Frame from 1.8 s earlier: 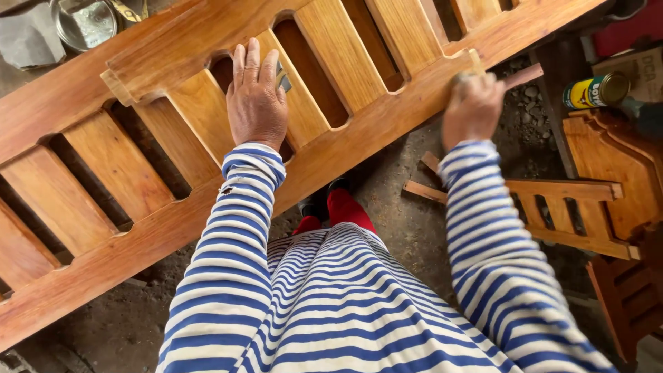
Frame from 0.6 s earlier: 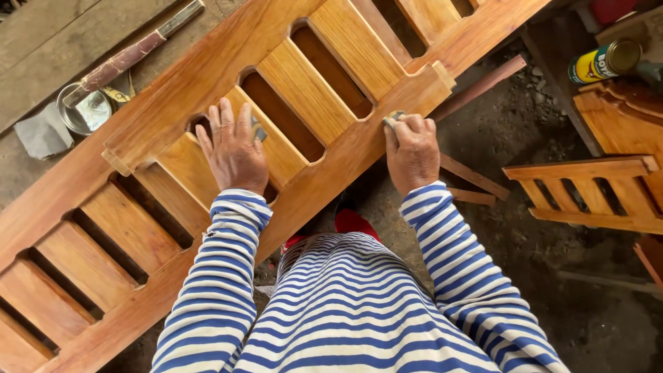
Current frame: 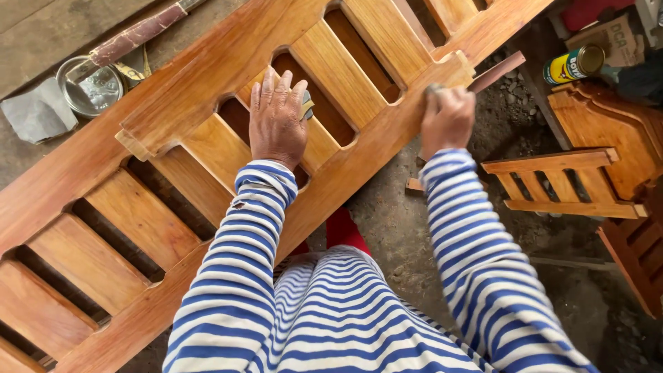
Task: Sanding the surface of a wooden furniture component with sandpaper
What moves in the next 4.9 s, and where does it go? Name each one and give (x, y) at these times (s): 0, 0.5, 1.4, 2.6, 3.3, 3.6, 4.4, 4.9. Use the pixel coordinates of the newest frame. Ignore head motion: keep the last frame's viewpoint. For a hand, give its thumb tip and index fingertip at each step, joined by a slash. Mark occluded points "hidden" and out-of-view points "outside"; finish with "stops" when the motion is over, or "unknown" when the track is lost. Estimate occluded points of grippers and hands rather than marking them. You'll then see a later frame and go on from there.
small gray sandpaper piece: (433, 94) (397, 135) (460, 79) (397, 118) (376, 149) (433, 84) (445, 65) (418, 97)
right hand: (428, 99)/(432, 103) (398, 133)/(399, 141) (455, 87)/(459, 92) (393, 127)/(399, 108) (382, 155)/(381, 137) (432, 92)/(433, 78) (438, 81)/(438, 68) (410, 105)/(409, 95)

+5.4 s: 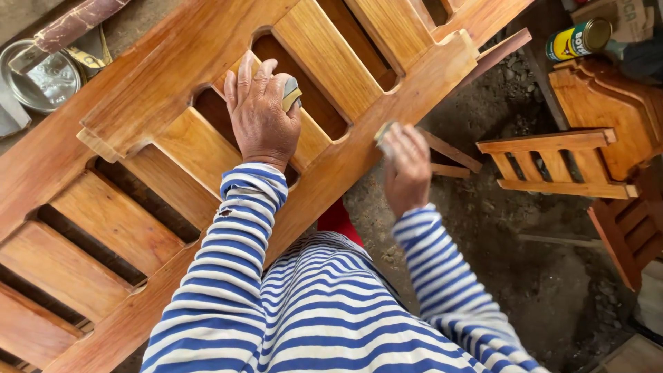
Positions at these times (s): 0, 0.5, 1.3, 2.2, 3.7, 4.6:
folded gray and yellow sandpaper: (291, 92) (289, 94) (289, 95) (288, 94) (193, 58) (81, 45)
small gray sandpaper piece: (386, 135) (384, 146) (415, 114) (458, 72) (427, 90) (420, 132)
left hand: (291, 99)/(287, 84) (291, 99)/(286, 84) (290, 98)/(287, 84) (291, 99)/(289, 82) (177, 54)/(175, 32) (338, 85)/(327, 40)
right hand: (391, 144)/(390, 130) (390, 150)/(387, 136) (419, 121)/(418, 109) (454, 80)/(452, 70) (429, 98)/(426, 86) (422, 130)/(420, 121)

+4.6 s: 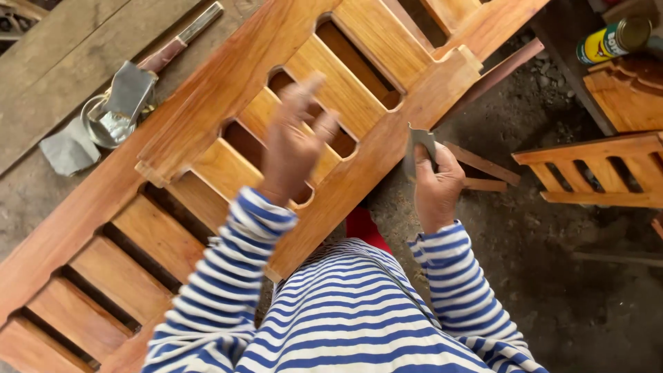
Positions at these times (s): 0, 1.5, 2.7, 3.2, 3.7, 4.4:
small gray sandpaper piece: (418, 148) (420, 118) (383, 159) (403, 125) (365, 170) (400, 157)
left hand: (332, 113)/(318, 76) (435, 134)/(447, 108) (391, 175)/(408, 145) (410, 151)/(428, 119) (380, 186)/(388, 159) (412, 169)/(422, 139)
right hand: (420, 146)/(418, 138) (479, 80)/(481, 63) (486, 97)/(480, 67) (487, 97)/(477, 66) (489, 72)/(488, 62) (463, 31)/(454, 21)

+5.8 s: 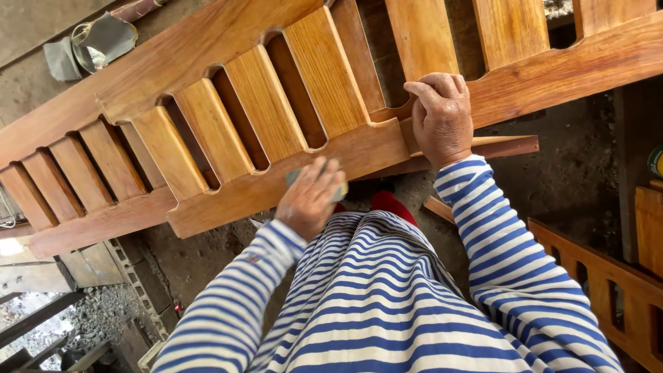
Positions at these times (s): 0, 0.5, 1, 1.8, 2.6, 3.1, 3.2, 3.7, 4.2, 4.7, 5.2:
small gray sandpaper piece: (317, 180) (315, 190) (342, 161) (330, 162) (391, 125) (382, 122) (377, 128) (370, 143) (336, 143) (376, 154) (355, 157)
short slatted wooden panel: (240, 110) (240, 110) (240, 110) (240, 110) (240, 110) (240, 110) (236, 111) (231, 122) stops
left hand: (335, 194)/(345, 174) (322, 207)/(341, 186) (351, 179)/(371, 157) (342, 178)/(356, 153) (386, 138)/(399, 113) (397, 133)/(410, 110) (391, 142)/(406, 119) (382, 158)/(395, 138) (330, 142)/(334, 130) (375, 169)/(382, 150) (359, 168)/(360, 147)
right hand: (422, 92)/(407, 86) (427, 91)/(410, 86) (428, 88)/(410, 85) (426, 92)/(410, 87) (425, 87)/(411, 85) (424, 89)/(412, 86) (426, 90)/(412, 87) (429, 90)/(416, 86) (406, 176)/(400, 173) (395, 168)/(387, 171) (392, 169)/(387, 174)

